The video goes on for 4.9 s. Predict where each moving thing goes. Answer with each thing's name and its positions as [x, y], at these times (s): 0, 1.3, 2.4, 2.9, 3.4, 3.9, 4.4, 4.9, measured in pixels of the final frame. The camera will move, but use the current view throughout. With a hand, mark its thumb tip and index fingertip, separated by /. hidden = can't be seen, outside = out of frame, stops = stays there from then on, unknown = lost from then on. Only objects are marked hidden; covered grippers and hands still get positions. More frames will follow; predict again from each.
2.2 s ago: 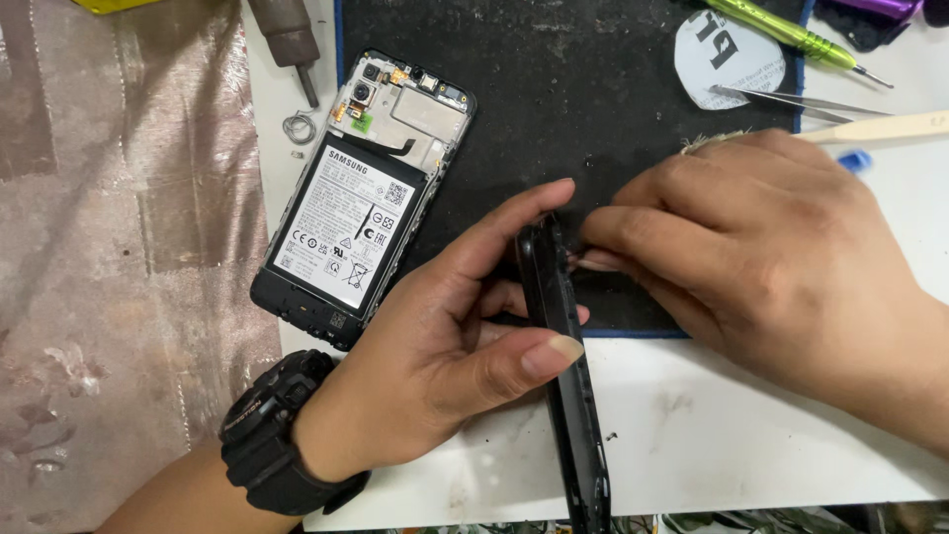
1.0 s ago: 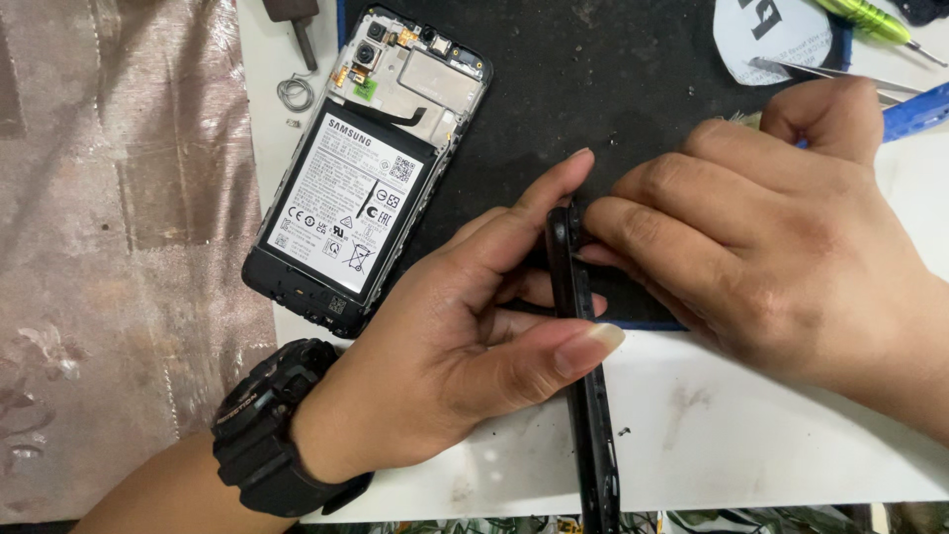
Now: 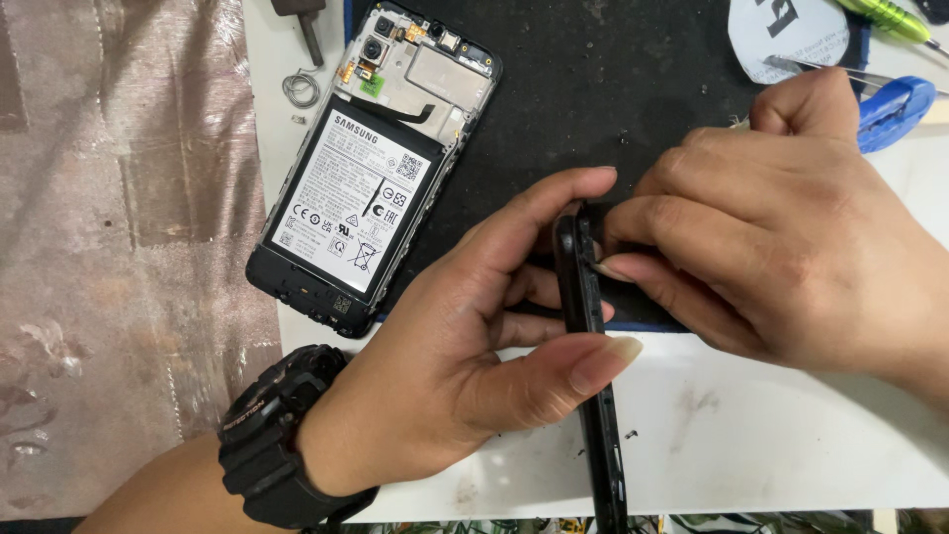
black phone back cover: [593, 389] [587, 388] [591, 375] [586, 379] [582, 378] [582, 378] [577, 379] [578, 369]
blue utility knife: [884, 119] [893, 108] [867, 142] [845, 131] [896, 97] [899, 91] [868, 91] [864, 89]
left hand: [638, 367]/[598, 177] [635, 361]/[596, 169] [623, 388]/[613, 182] [642, 386]/[612, 181] [641, 370]/[607, 191] [648, 362]/[609, 185] [642, 358]/[608, 190] [651, 361]/[612, 187]
right hand: [617, 267]/[649, 250] [632, 252]/[649, 248] [658, 281]/[663, 261] [632, 291]/[645, 260] [655, 263]/[655, 249] [651, 276]/[646, 266] [648, 285]/[643, 266] [645, 291]/[633, 269]

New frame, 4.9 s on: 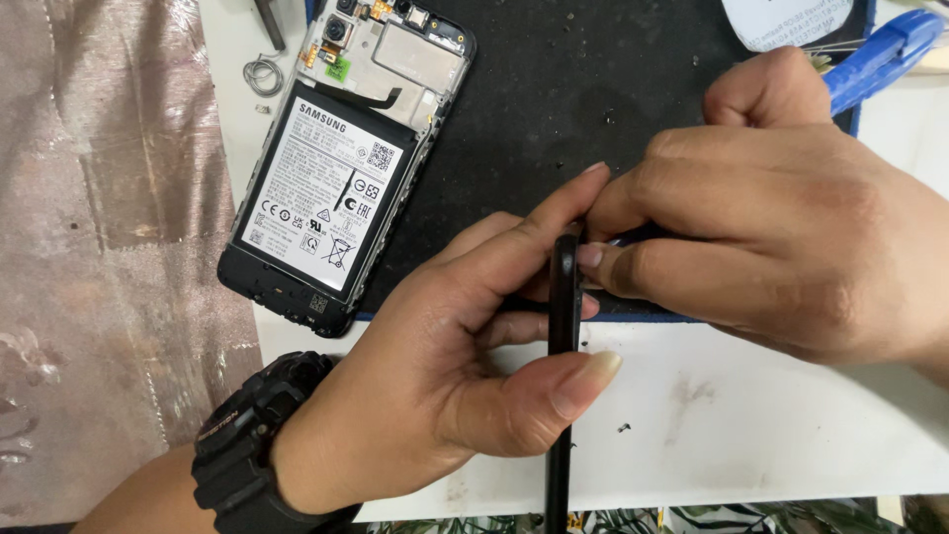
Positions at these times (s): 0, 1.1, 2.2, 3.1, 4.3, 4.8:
black phone back cover: [560, 378] [565, 378] [571, 382] [520, 378] [547, 370] [546, 351]
blue utility knife: [866, 68] [920, 79] [899, 143] outside outside [801, 130]
left hand: [633, 375]/[597, 181] [628, 386]/[589, 176] [634, 387]/[597, 172] [544, 322]/[515, 116] [543, 381]/[536, 121] [532, 353]/[513, 106]
right hand: [635, 289]/[621, 267] [645, 261]/[628, 254] [619, 311]/[625, 274] [647, 304]/[649, 280] [689, 229]/[667, 194] [724, 176]/[665, 110]

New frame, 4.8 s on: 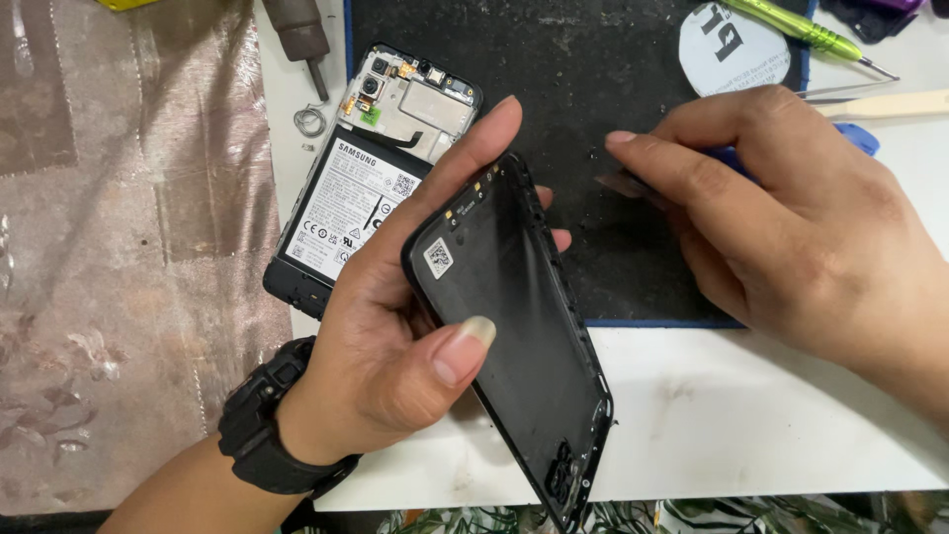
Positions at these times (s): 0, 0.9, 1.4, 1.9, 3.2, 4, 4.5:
black phone back cover: [516, 329] [416, 353] [453, 308] [412, 315] [384, 282] stops
blue utility knife: [730, 160] [732, 166] [728, 187] [668, 219] [700, 184] hidden hidden
left hand: [496, 318]/[496, 143] [482, 391]/[324, 151] [539, 470]/[411, 112] [543, 447]/[340, 92] [569, 409]/[404, 91] [573, 421]/[409, 98] [572, 428]/[406, 101]
right hand: [678, 199]/[619, 146] [638, 209]/[623, 168] [629, 259]/[644, 204] [646, 264]/[602, 236] [623, 230]/[619, 199] [602, 236]/[601, 212] [601, 236]/[599, 213]

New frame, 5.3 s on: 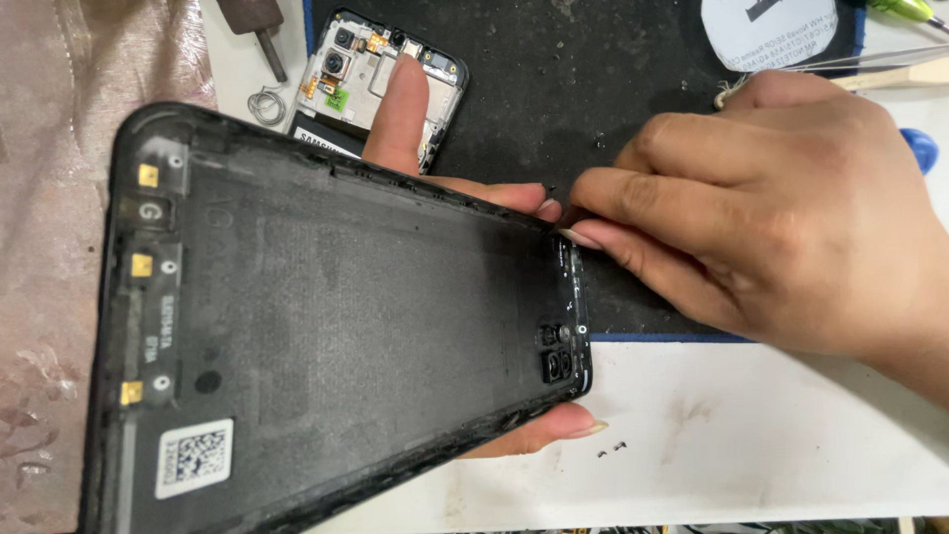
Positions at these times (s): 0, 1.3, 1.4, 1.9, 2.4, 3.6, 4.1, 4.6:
black phone back cover: [356, 319] [340, 301] [341, 299] [358, 323] [343, 303] [334, 299] [336, 302] [338, 287]
blue utility knife: [916, 151] [941, 119] [943, 115] [924, 110] [936, 106] hidden [919, 55] [749, 140]
left hand: [572, 441]/[385, 95] [573, 435]/[383, 100] [572, 437]/[389, 96] [571, 435]/[389, 93] [574, 436]/[396, 102] [572, 426]/[375, 74] [567, 423]/[402, 103] [564, 428]/[425, 121]
right hand: [592, 234]/[592, 200] [605, 228]/[596, 204] [599, 225]/[594, 203] [602, 226]/[593, 211] [607, 228]/[598, 213] [661, 191]/[614, 188] [673, 200]/[621, 174] [688, 176]/[620, 165]

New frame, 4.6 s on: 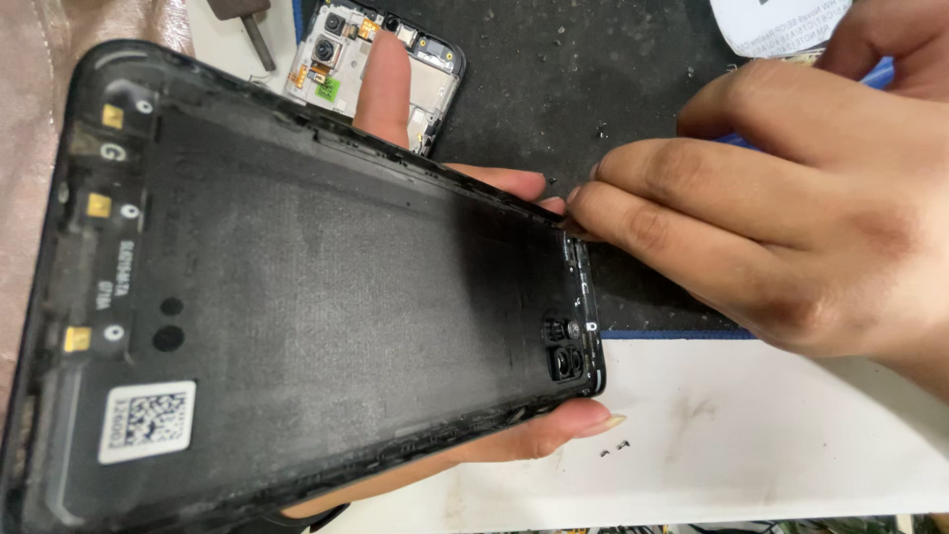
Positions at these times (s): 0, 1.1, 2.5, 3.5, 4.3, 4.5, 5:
black phone back cover: [326, 297] [310, 274] [300, 298] [511, 232] [559, 185] [586, 240] [582, 199]
blue utility knife: [741, 142] [712, 154] [871, 100] [702, 110] [671, 275] [659, 274] [638, 272]
left hand: [559, 437]/[413, 127] [554, 395]/[464, 137] [526, 426]/[488, 212] [552, 419]/[500, 155] [499, 323]/[516, 266] [513, 302]/[503, 174] [461, 315]/[418, 142]
right hand: [681, 180]/[613, 169] [684, 186]/[594, 166] [680, 194]/[603, 186] [726, 141]/[675, 74] [591, 347]/[507, 257] [651, 335]/[568, 300] [654, 318]/[553, 301]

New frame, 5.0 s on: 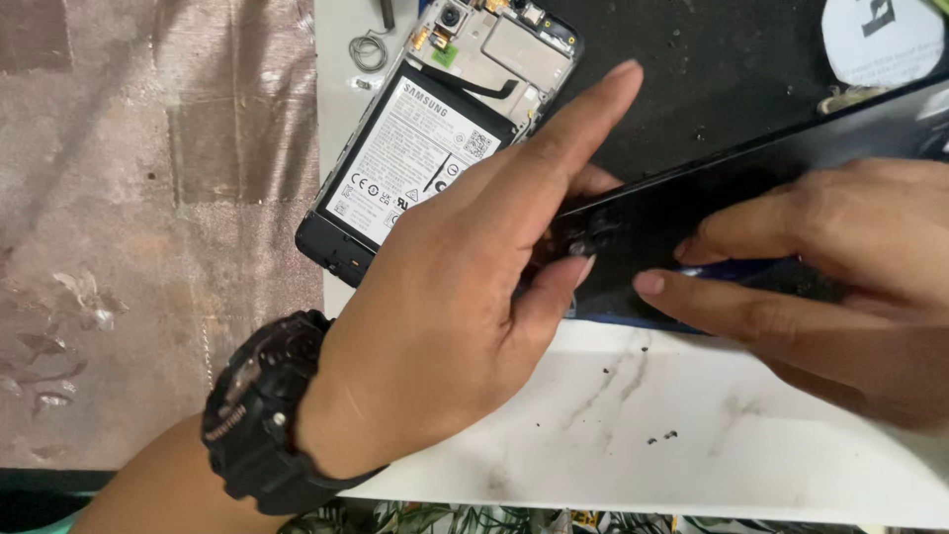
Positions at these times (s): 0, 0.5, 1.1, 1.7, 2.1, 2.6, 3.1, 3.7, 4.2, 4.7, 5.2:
black phone back cover: [756, 185] [746, 162] [744, 157] [747, 157] [756, 156] [783, 154] [828, 154] [760, 159] [722, 240] [682, 287] [664, 321]
blue utility knife: [730, 270] [705, 260] [672, 247] [701, 241] [701, 243] [735, 268] outside outside outside outside outside
left hand: [569, 287]/[591, 100] [568, 280]/[647, 140] [550, 268]/[667, 129] [555, 271]/[643, 131] [559, 269]/[645, 125] [563, 275]/[647, 118] [571, 293]/[665, 158] [567, 291]/[611, 115] [547, 313]/[606, 166] [568, 318]/[613, 180] [627, 273]/[630, 237]
right hand: [731, 317]/[638, 287] [675, 296]/[634, 255] [660, 314]/[635, 284] [666, 312]/[641, 274] [663, 300]/[643, 273] [664, 303]/[648, 273] [662, 310]/[654, 275] [925, 146]/[926, 123] outside/[948, 37] [719, 240]/[687, 186] [688, 277]/[686, 232]

